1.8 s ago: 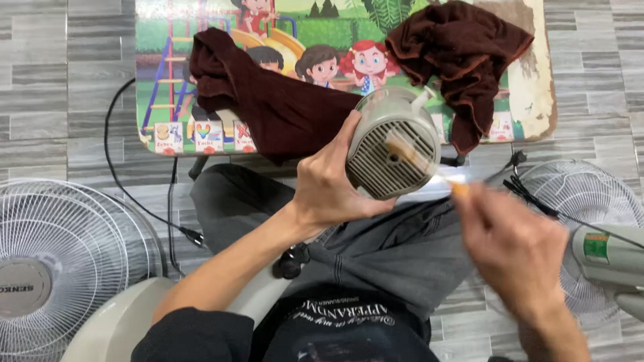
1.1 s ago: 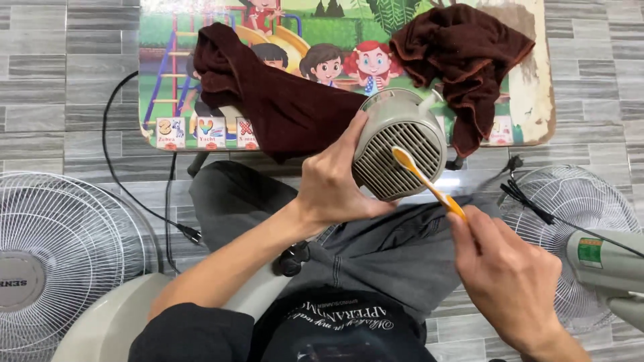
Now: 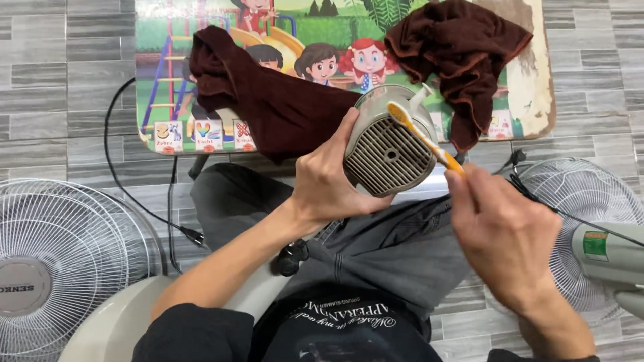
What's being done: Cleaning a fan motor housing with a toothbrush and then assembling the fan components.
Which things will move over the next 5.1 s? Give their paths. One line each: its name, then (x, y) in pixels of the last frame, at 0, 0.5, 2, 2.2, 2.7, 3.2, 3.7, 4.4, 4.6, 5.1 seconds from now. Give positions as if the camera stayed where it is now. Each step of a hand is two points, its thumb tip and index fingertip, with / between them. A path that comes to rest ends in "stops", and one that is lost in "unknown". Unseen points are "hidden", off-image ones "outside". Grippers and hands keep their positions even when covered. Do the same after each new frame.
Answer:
grey fan body with motor housing: (391, 141) (390, 140) (381, 144) (382, 145) (381, 142) (379, 143) (385, 145) (385, 142) (385, 143) (376, 141)
orange and white toothbrush: (431, 144) (440, 182) (412, 215) (441, 194) (416, 215) (411, 223) (448, 187) (389, 211) (385, 199) (504, 104)
left hand: (390, 183)/(348, 108) (386, 186)/(347, 110) (381, 194)/(344, 114) (384, 186)/(345, 113) (390, 193)/(340, 111) (380, 197)/(341, 112) (387, 186)/(342, 113) (387, 196)/(342, 111) (382, 188)/(340, 111) (382, 192)/(333, 110)
right hand: (460, 170)/(468, 169) (471, 206)/(475, 202) (448, 238)/(449, 232) (467, 217)/(471, 218) (440, 232)/(447, 251) (438, 231)/(445, 250) (466, 203)/(464, 197) (416, 221)/(419, 213) (412, 208)/(418, 200) (505, 136)/(513, 128)

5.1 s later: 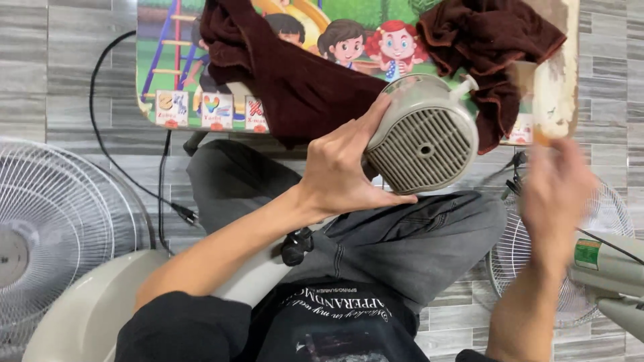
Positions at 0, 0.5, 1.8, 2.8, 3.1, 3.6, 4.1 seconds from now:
grey fan body with motor housing: (423, 136) (430, 140) (440, 143) (436, 136) (442, 140) (441, 142) (440, 145)
orange and white toothbrush: (541, 116) (428, 49) hidden (457, 58) stops
dark maroon cloth: (287, 80) (287, 80) (280, 47) (443, 167) (490, 201) (437, 213) (432, 212)
left hand: (414, 188)/(386, 95) (415, 190)/(397, 101) (431, 202)/(408, 105) (427, 185)/(411, 94) (425, 183)/(412, 96) (420, 180)/(409, 101) (418, 179)/(409, 104)
right hand: (538, 148)/(547, 141) (438, 70)/(451, 75) outside unknown

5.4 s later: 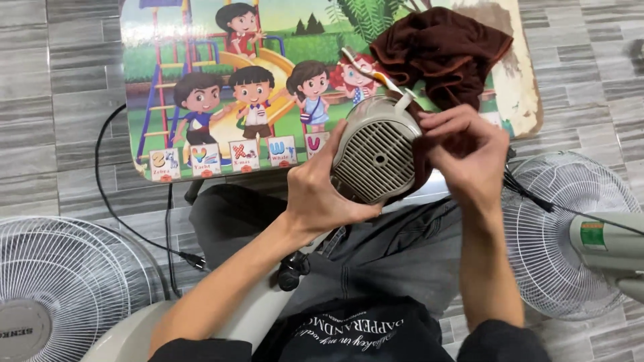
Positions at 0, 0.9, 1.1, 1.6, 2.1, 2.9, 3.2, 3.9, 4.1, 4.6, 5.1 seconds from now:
dark maroon cloth: (431, 153) (413, 140) (419, 150) (419, 147) (395, 206) (423, 170) (433, 158) (390, 206) (397, 210) (399, 207) (391, 208)
right hand: (432, 148)/(430, 134) (404, 113)/(414, 107) (413, 115)/(413, 112) (405, 112)/(410, 112) (405, 204)/(412, 197) (432, 130)/(431, 116) (428, 160)/(428, 140) (371, 197)/(408, 183) (405, 190)/(439, 168) (383, 193)/(427, 153) (382, 197)/(428, 156)

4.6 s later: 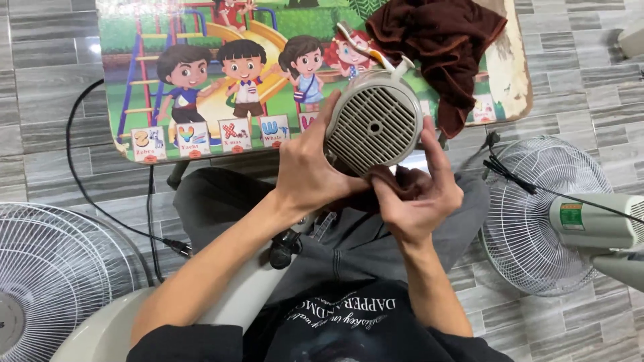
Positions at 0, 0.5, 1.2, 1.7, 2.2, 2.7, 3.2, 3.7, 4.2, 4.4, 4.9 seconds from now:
grey fan body with motor housing: (373, 123) (375, 120) (374, 122) (374, 121) (382, 124) (383, 122) (387, 123) stops
dark maroon cloth: (394, 184) (386, 185) (386, 189) (401, 177) (387, 189) (390, 185) (363, 173) (355, 163) (354, 164) (352, 142) (367, 174)
left hand: (373, 170)/(333, 88) (367, 165)/(333, 90) (371, 170)/(335, 91) (369, 170)/(334, 92) (347, 161)/(332, 96) (344, 171)/(338, 94) (340, 174)/(345, 102) (337, 180)/(348, 106) (336, 178)/(349, 107) (339, 174)/(346, 105) (334, 180)/(349, 104)
right hand: (379, 170)/(424, 129) (377, 176)/(424, 133) (402, 169)/(421, 137) (417, 159)/(424, 134) (349, 166)/(429, 135) (364, 172)/(435, 132) (352, 155)/(430, 132) (351, 145)/(427, 130) (346, 141)/(417, 131) (359, 133)/(417, 125) (349, 150)/(410, 145)

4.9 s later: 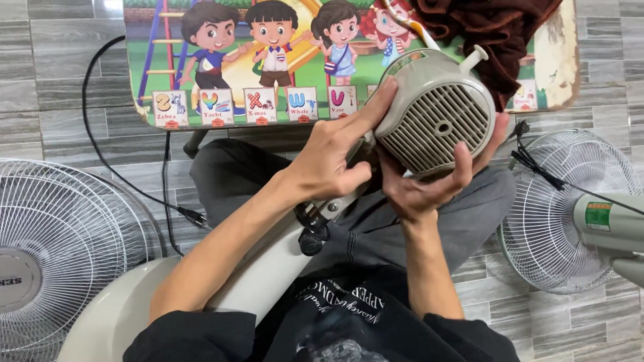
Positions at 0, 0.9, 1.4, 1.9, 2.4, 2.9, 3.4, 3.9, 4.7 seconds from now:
grey fan body with motor housing: (436, 114) (412, 120) (388, 110) (393, 116) (392, 116) (392, 116) (389, 119) (409, 112) (404, 125)
dark maroon cloth: (399, 169) (469, 117) (402, 123) (408, 129) (409, 128) (428, 170) (430, 156) (551, 152) (441, 81)
left hand: (361, 171)/(393, 88) (401, 177)/(373, 79) (399, 178)/(371, 76) (398, 175)/(372, 79) (398, 173)/(375, 77) (396, 176)/(373, 80) (398, 173)/(370, 74) (395, 172)/(369, 72) (401, 183)/(368, 80)
right hand: (379, 139)/(457, 144) (431, 109)/(444, 94) (374, 120)/(386, 80) (386, 128)/(390, 87) (386, 124)/(389, 90) (386, 113)/(382, 88) (396, 103)/(396, 81) (636, 102)/(605, 83) (431, 112)/(407, 85)

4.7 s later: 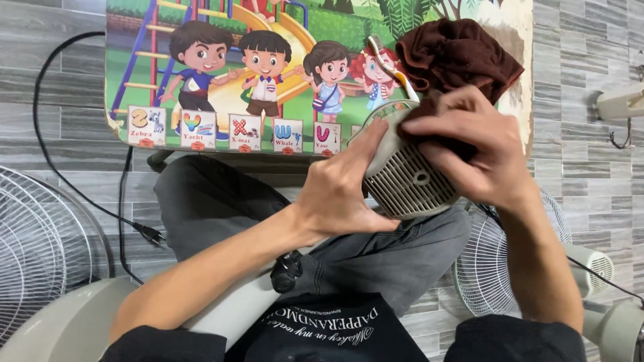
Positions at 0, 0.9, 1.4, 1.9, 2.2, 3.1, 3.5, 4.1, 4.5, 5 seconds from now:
grey fan body with motor housing: (406, 163) (412, 159) (408, 156) (411, 150) (415, 147) (428, 162) (421, 165) (424, 168) (434, 167) (433, 158)
dark maroon cloth: (443, 131) (501, 104) (498, 144) (495, 174) (504, 153) (484, 188) (457, 160) (475, 175) (488, 169) (488, 154)
left hand: (394, 213)/(381, 120) (390, 208)/(383, 122) (387, 206)/(382, 116) (407, 199)/(388, 116) (413, 196)/(387, 114) (414, 217)/(399, 128) (407, 219)/(396, 129) (408, 216)/(397, 131) (394, 207)/(406, 134) (398, 204)/(394, 127)
right hand: (430, 155)/(415, 130) (554, 74)/(570, 22) unknown

